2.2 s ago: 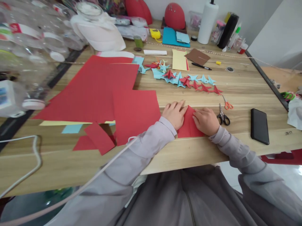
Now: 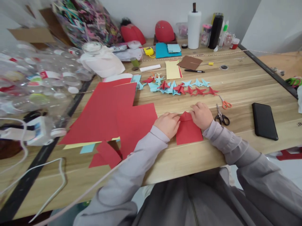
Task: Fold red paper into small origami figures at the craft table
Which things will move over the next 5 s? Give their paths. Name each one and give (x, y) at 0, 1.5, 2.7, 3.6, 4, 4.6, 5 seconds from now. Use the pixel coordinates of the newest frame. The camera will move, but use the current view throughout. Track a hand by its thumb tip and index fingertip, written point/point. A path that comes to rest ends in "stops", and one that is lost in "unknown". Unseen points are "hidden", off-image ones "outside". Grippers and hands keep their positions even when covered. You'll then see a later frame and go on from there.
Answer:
left hand: (180, 121)/(180, 120) (184, 121)/(185, 117) (185, 120)/(187, 114) (184, 121)/(187, 116) (182, 121)/(187, 116) (185, 124)/(187, 115) (185, 124)/(187, 116)
right hand: (191, 112)/(190, 109) (190, 124)/(185, 124) (192, 121)/(191, 122) (191, 127)/(187, 128) stops

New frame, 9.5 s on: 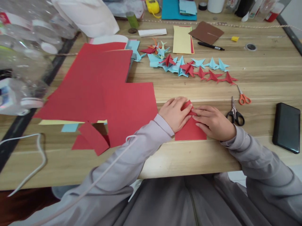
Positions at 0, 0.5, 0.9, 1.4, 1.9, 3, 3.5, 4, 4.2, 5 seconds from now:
small folded red paper: (190, 126) (190, 127) (190, 127) (191, 128) (194, 126) (194, 125) (197, 125) (195, 125) (194, 125) (196, 121)
left hand: (191, 115)/(192, 105) (189, 112)/(192, 106) (191, 114)/(193, 105) (192, 116)/(194, 107) (193, 113)/(195, 105) (192, 112)/(193, 109) (192, 113)/(192, 110) (192, 113)/(192, 109) (193, 112)/(192, 110) (201, 123)/(200, 113)
right hand: (197, 123)/(191, 119) (197, 123)/(191, 119) (196, 123)/(191, 119) (190, 124)/(190, 110) (195, 140)/(198, 124) (193, 123)/(193, 108) (191, 112)/(188, 100) (196, 135)/(195, 114) (200, 149)/(200, 124) (194, 150)/(201, 126)

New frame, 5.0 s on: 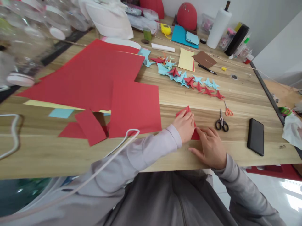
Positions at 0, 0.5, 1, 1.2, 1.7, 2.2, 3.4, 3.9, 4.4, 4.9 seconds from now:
small folded red paper: (191, 124) (188, 125) (186, 128) stops
left hand: (195, 126)/(194, 118) (183, 114)/(180, 117) (183, 119)/(179, 114) (185, 119)/(184, 114) (184, 120)/(187, 118) (184, 121)/(188, 117) stops
right hand: (189, 148)/(195, 129) (196, 117)/(195, 120) (189, 119)/(187, 116) (187, 119)/(185, 116) (189, 115)/(185, 111) (189, 116)/(185, 107) stops

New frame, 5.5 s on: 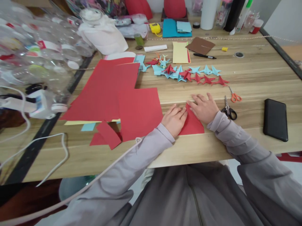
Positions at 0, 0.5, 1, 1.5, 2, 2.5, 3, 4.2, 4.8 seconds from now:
small folded red paper: (191, 122) (190, 122) (191, 122) (187, 116) (189, 125) (200, 112) (195, 104) (167, 91) (167, 91)
left hand: (184, 117)/(189, 113) (174, 139)/(182, 134) (188, 115)/(184, 112) (188, 109)/(190, 106) (191, 111)/(190, 120) (188, 113)/(181, 122) (184, 102)/(181, 97) (186, 97)/(186, 100) (183, 96)/(185, 100)
right hand: (191, 108)/(187, 102) (191, 108)/(187, 102) (191, 108)/(187, 101) (193, 107)/(189, 109) (191, 111)/(192, 112) (205, 92)/(209, 96) (209, 87)/(211, 92) (184, 112)/(188, 115) (184, 111)/(185, 114)

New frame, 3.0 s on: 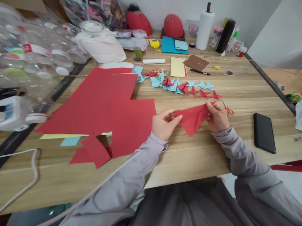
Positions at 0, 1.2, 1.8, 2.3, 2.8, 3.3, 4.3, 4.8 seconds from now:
small folded red paper: (193, 117) (166, 104) (166, 105) (172, 104) (174, 102) (172, 101) (167, 103) (176, 102)
left hand: (183, 115)/(179, 110) (184, 111)/(184, 113) (181, 110)/(183, 113) (191, 118)/(186, 123) (172, 104)/(165, 111) (168, 101)/(171, 107) (180, 109)/(179, 115) (190, 117)/(183, 123)
right hand: (206, 103)/(208, 107) (183, 126)/(186, 128) (182, 125)/(183, 127) (185, 121)/(189, 125) (186, 123)/(190, 127) (186, 122)/(190, 126) (183, 126)/(184, 129) (184, 124)/(186, 127)

